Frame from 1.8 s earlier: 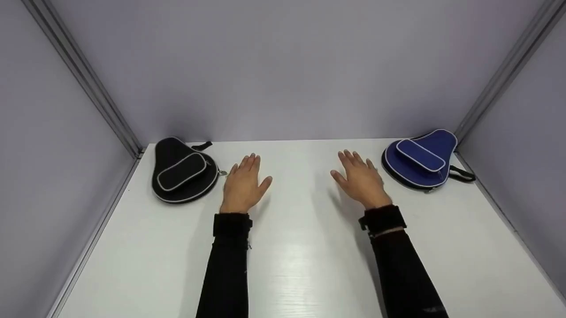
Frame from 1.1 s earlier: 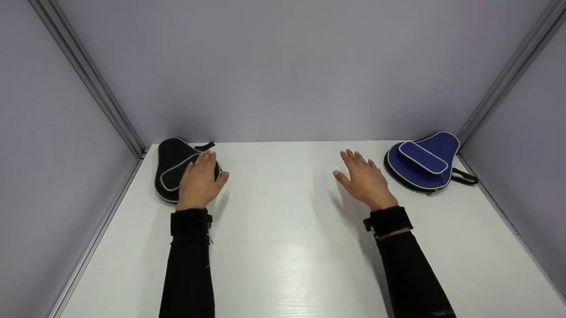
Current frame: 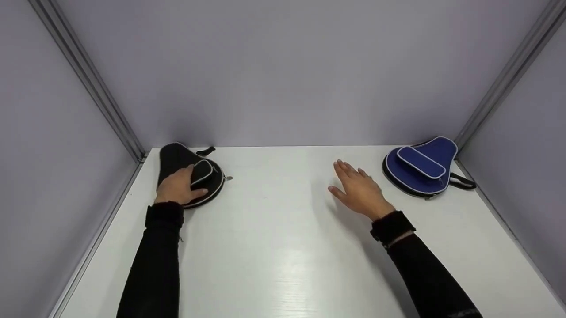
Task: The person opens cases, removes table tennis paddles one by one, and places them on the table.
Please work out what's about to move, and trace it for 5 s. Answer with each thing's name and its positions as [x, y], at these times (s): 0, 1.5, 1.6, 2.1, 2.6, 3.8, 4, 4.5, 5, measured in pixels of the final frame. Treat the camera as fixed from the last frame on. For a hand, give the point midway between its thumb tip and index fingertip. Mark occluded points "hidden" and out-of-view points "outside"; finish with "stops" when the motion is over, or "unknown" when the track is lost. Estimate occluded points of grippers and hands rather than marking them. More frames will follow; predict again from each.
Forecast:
black paddle case: [188, 176] [230, 185] [233, 185] [247, 189] [260, 194] [271, 200] stops
left hand: [201, 177] [243, 188] [246, 189] [260, 193] [273, 198] [285, 205] [286, 203] [288, 201] [287, 198]
right hand: [333, 175] [330, 186] [329, 187] [323, 192] [315, 199] [312, 209] [315, 208] [315, 214] [310, 223]

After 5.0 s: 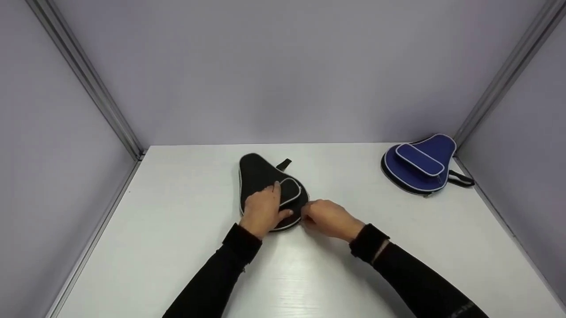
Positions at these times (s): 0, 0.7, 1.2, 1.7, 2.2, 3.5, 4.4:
black paddle case: [271, 193] [276, 194] [283, 206] [283, 206] [284, 207] [284, 193] [282, 184]
left hand: [285, 195] [290, 197] [300, 203] [288, 203] [274, 210] [275, 198] unknown
right hand: [307, 220] [318, 207] [330, 196] [330, 195] [328, 194] [328, 197] [318, 203]

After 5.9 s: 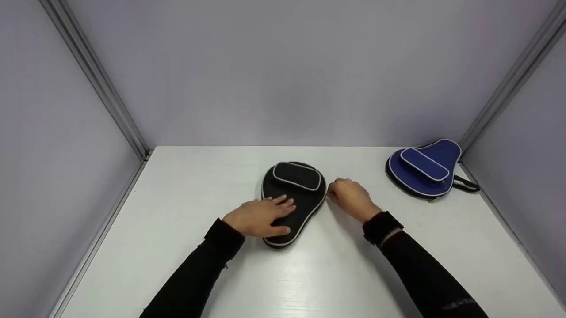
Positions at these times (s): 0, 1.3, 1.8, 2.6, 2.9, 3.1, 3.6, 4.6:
black paddle case: [292, 200] [289, 199] [286, 196] [278, 189] [275, 189] [274, 191] [269, 201] [270, 203]
left hand: [293, 217] [300, 215] [300, 210] [296, 201] [293, 200] [292, 202] [290, 211] [284, 209]
right hand: [331, 194] [323, 201] [318, 206] [318, 217] [319, 213] [321, 209] stops

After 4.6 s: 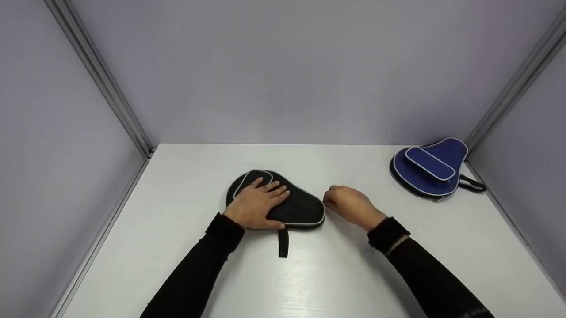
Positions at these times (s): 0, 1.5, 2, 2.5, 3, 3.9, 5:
black paddle case: [272, 201] [271, 196] [271, 196] [272, 199] [283, 212] stops
right hand: [326, 204] [321, 220] [312, 222] [317, 210] [323, 202] [331, 204] [334, 203]

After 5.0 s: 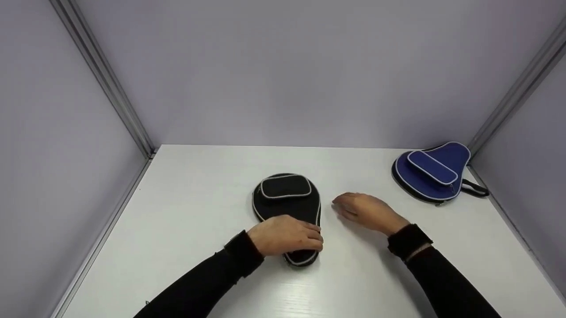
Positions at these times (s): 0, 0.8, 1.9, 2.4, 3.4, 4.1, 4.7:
black paddle case: [288, 213] [290, 213] [289, 209] [287, 208] [296, 204] stops
left hand: [312, 244] [302, 238] [290, 219] [282, 211] [274, 222] [292, 231] [292, 228]
right hand: [336, 206] [328, 207] [332, 207] [328, 209] [346, 205] [358, 200] [359, 202]

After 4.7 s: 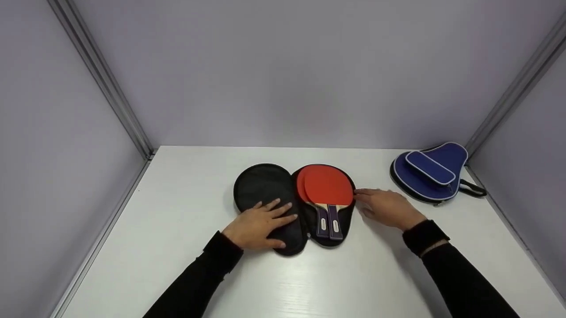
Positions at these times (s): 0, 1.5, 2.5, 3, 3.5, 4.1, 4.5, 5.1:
red table tennis paddle: [328, 193] [329, 191] [324, 182] [322, 173] [300, 153] [249, 141] [222, 142] [201, 143]
left hand: [291, 229] [331, 231] [318, 205] [306, 180] [281, 163] [233, 153] [206, 153] [183, 156]

